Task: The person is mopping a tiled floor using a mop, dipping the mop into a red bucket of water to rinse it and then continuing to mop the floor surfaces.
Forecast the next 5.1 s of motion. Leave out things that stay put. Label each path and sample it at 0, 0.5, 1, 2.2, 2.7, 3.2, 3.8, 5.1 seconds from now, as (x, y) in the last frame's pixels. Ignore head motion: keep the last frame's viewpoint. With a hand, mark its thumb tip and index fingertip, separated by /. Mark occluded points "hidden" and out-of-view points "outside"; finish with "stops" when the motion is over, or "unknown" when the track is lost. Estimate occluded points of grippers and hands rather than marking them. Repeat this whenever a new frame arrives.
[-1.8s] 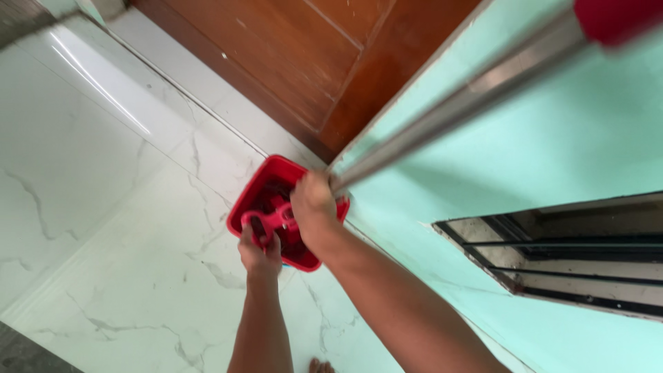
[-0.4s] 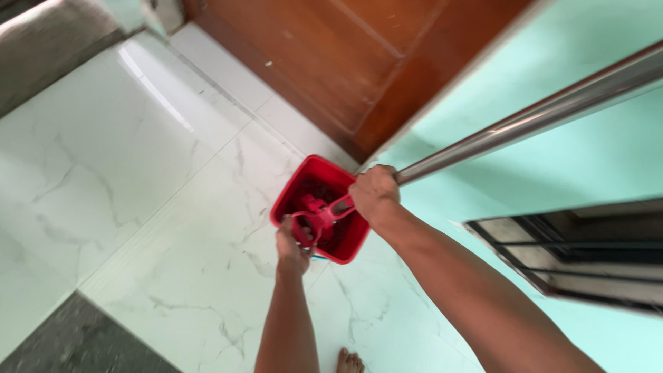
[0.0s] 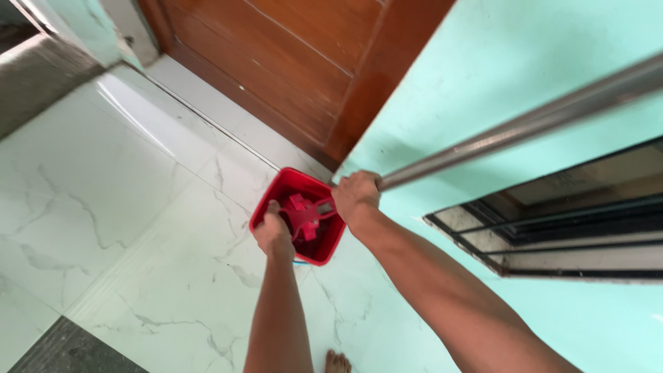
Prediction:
red mop with metal handle: (392, 181) (389, 196) (401, 197) (360, 186) (366, 191) (366, 192) (399, 171) (391, 176)
left hand: (273, 202)/(277, 214) (284, 218)/(283, 235) (283, 228)/(269, 233) (303, 260)/(289, 252) (301, 229)/(300, 237) (300, 204)/(303, 214) (287, 201)/(299, 206) (293, 211)/(268, 213)
right hand: (358, 203)/(360, 203) (370, 227)/(362, 215) (366, 217)/(366, 213) (337, 208)/(338, 204) (336, 209)/(341, 209) (338, 210)/(340, 208) (371, 196)/(370, 199) (360, 202)/(363, 203)

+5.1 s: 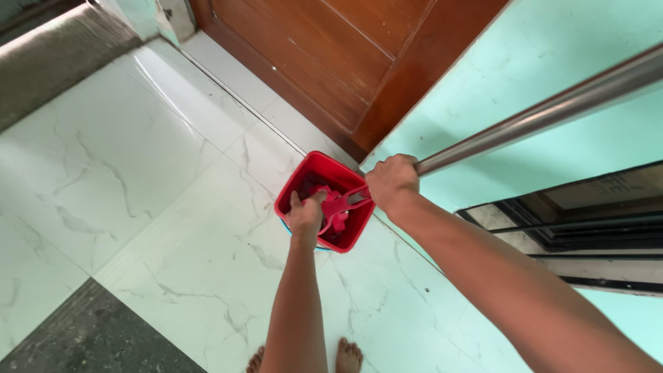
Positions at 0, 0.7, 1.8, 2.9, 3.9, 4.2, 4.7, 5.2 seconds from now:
red mop with metal handle: (426, 166) (366, 173) (382, 174) (436, 153) (428, 185) (429, 178) (437, 194) (460, 191)
left hand: (320, 193)/(294, 193) (296, 169)/(304, 175) (310, 195)/(313, 207) (320, 183)/(327, 191) (297, 185)/(305, 188) (311, 181)/(319, 187) (318, 183)/(322, 195) (335, 199)/(307, 196)
right hand: (392, 190)/(394, 191) (344, 199)/(349, 196) (351, 196)/(353, 195) (394, 179)/(398, 183) (398, 204)/(397, 201) (401, 204)/(400, 199) (404, 213)/(403, 210) (411, 206)/(412, 205)

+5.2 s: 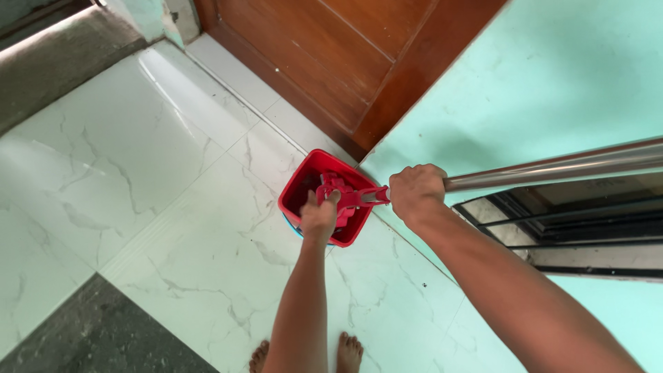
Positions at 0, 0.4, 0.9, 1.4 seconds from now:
red mop with metal handle: (454, 183) (471, 189) (488, 181) (487, 186)
left hand: (336, 193)/(309, 191) (353, 187)/(344, 186) (367, 185)/(347, 184) (371, 183)/(349, 187)
right hand: (409, 198)/(410, 197) (426, 202)/(424, 204) (433, 198)/(437, 203) (432, 206)/(430, 208)

